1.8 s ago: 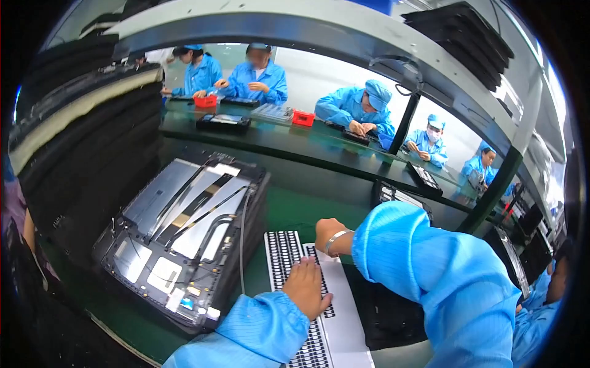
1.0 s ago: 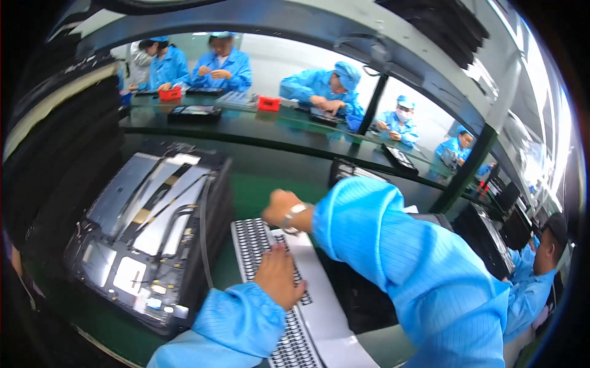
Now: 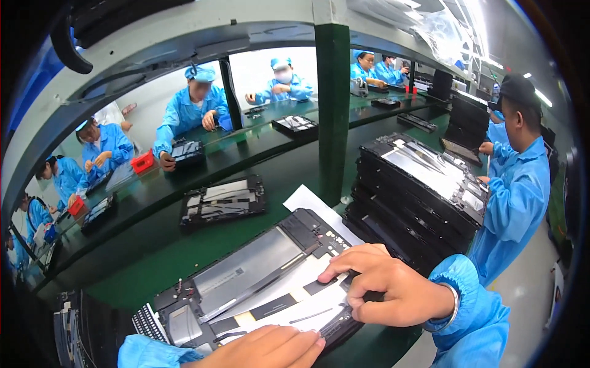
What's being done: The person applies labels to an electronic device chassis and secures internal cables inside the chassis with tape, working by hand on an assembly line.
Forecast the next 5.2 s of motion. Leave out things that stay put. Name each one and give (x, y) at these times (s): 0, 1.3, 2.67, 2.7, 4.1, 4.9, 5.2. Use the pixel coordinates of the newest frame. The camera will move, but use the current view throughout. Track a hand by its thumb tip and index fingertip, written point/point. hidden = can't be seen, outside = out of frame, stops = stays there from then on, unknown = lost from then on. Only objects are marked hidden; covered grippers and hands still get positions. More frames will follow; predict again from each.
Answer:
open tablet chassis: (258, 285) (258, 285) (258, 285) (258, 285) hidden (83, 351) (83, 351)
open tablet chassis: hidden hidden hidden hidden (103, 312) (158, 231) (161, 230)
left hand: outside/(321, 349) (312, 363)/(336, 344) (309, 359)/(334, 338) (308, 356)/(331, 336) unknown
right hand: (358, 310)/(361, 310) (351, 320)/(358, 314) (350, 314)/(351, 308) (348, 313)/(350, 307) (46, 290)/(60, 255) (166, 251)/(166, 246) (171, 248)/(171, 245)

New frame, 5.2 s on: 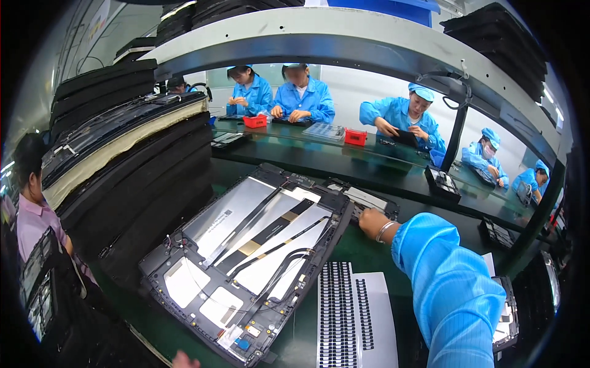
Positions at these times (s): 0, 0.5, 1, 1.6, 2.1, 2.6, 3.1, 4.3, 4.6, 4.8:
stack of chassis on black foam trays: (249, 281) (265, 254) (312, 209) (292, 191) (291, 181) (274, 199) stops
open tablet chassis: (249, 256) (271, 227) (313, 170) (295, 156) (286, 149) (259, 152) stops
open tablet chassis: (364, 204) (397, 220) (398, 223) (383, 221) (376, 218) (375, 219) (369, 204) (478, 302) (480, 306) (481, 315)
left hand: outside (268, 320)/(213, 282) (263, 230)/(258, 199) (251, 195)/(233, 198) (287, 154)/(252, 147) (355, 224)/(334, 210) (336, 213)/(322, 200) (452, 342)/(427, 292) (465, 344)/(432, 291) (408, 346)/(402, 294)
right hand: (366, 225)/(366, 222) (421, 243)/(419, 235) (417, 244)/(417, 237) (406, 241)/(405, 235) (394, 240)/(393, 234) (403, 256)/(411, 240) (407, 216)/(414, 206) (521, 307)/(520, 292) (523, 318)/(518, 301) unknown

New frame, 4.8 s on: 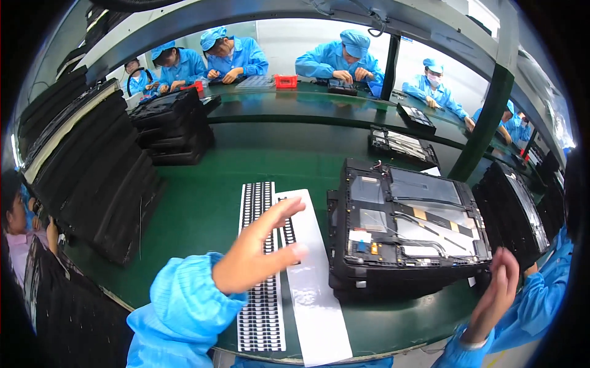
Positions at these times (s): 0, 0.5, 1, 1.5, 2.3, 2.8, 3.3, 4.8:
left hand: (304, 251)/(297, 199) (286, 266)/(301, 256) (295, 264)/(306, 249) (291, 262)/(300, 246) (287, 261)/(297, 245) (364, 297)/(386, 292) (359, 299)/(382, 296) (380, 310)/(398, 301)
right hand: (504, 267)/(499, 252) (305, 297)/(307, 290) (299, 291)/(301, 290) (294, 275)/(301, 276) (271, 300)/(280, 299) (428, 284)/(429, 281) (419, 286)/(424, 284) (416, 301)/(422, 287)

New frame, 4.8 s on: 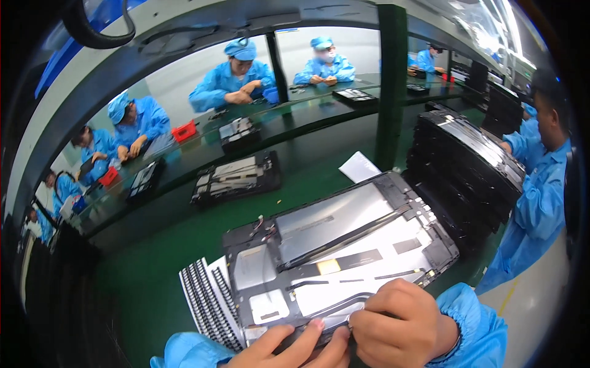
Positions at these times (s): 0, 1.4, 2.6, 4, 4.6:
left hand: (321, 367)/(340, 353) (234, 312)/(237, 297) (375, 331)/(410, 308) (417, 317)/(434, 291) (398, 325)/(417, 302)
right hand: (366, 343)/(363, 332) (236, 356)/(238, 351) (451, 280)/(454, 276) (433, 273)/(442, 266) (435, 284)/(442, 274)

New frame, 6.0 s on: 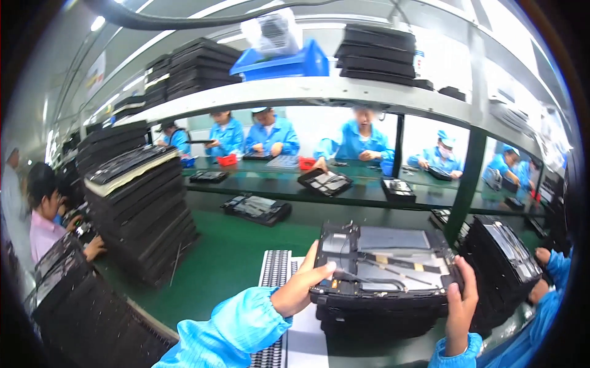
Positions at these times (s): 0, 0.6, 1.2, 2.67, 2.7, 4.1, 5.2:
open tablet chassis: (387, 262) (220, 256) (228, 260) stops
open tablet chassis: (256, 209) (256, 209) (256, 209) (257, 191) (261, 184) (383, 274) (390, 271)
left hand: (334, 264)/(325, 238) (190, 287)/(177, 271) (250, 281)/(234, 245) (231, 190)/(225, 198) (232, 182)/(226, 192) (343, 322)/(322, 262) (298, 308)/(308, 296)
right hand: (449, 286)/(458, 260) (410, 201)/(408, 175) (312, 223)/(312, 217) (284, 188)/(295, 193) (286, 179)/(298, 184) (452, 287)/(447, 281) (305, 315)/(310, 317)

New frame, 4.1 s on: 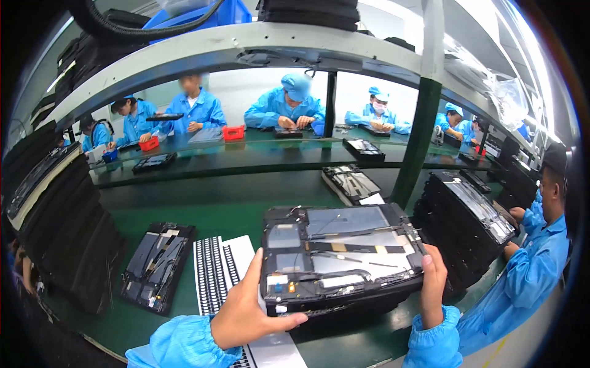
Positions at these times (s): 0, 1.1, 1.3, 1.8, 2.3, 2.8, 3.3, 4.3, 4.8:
left hand: (306, 320)/(263, 248) (250, 302)/(258, 285) (248, 300)/(255, 285) (245, 298)/(252, 280) (304, 309)/(320, 298) (300, 307)/(316, 299) (318, 321)/(338, 303) (324, 313)/(341, 305) (244, 298)/(255, 283)
right hand: (424, 256)/(416, 248) (260, 308)/(266, 310) (257, 306)/(263, 308) (233, 342)/(241, 344) (366, 295)/(369, 292) (357, 297)/(361, 291) (365, 301)/(369, 293) (363, 313)/(362, 291) (256, 345)/(253, 334)

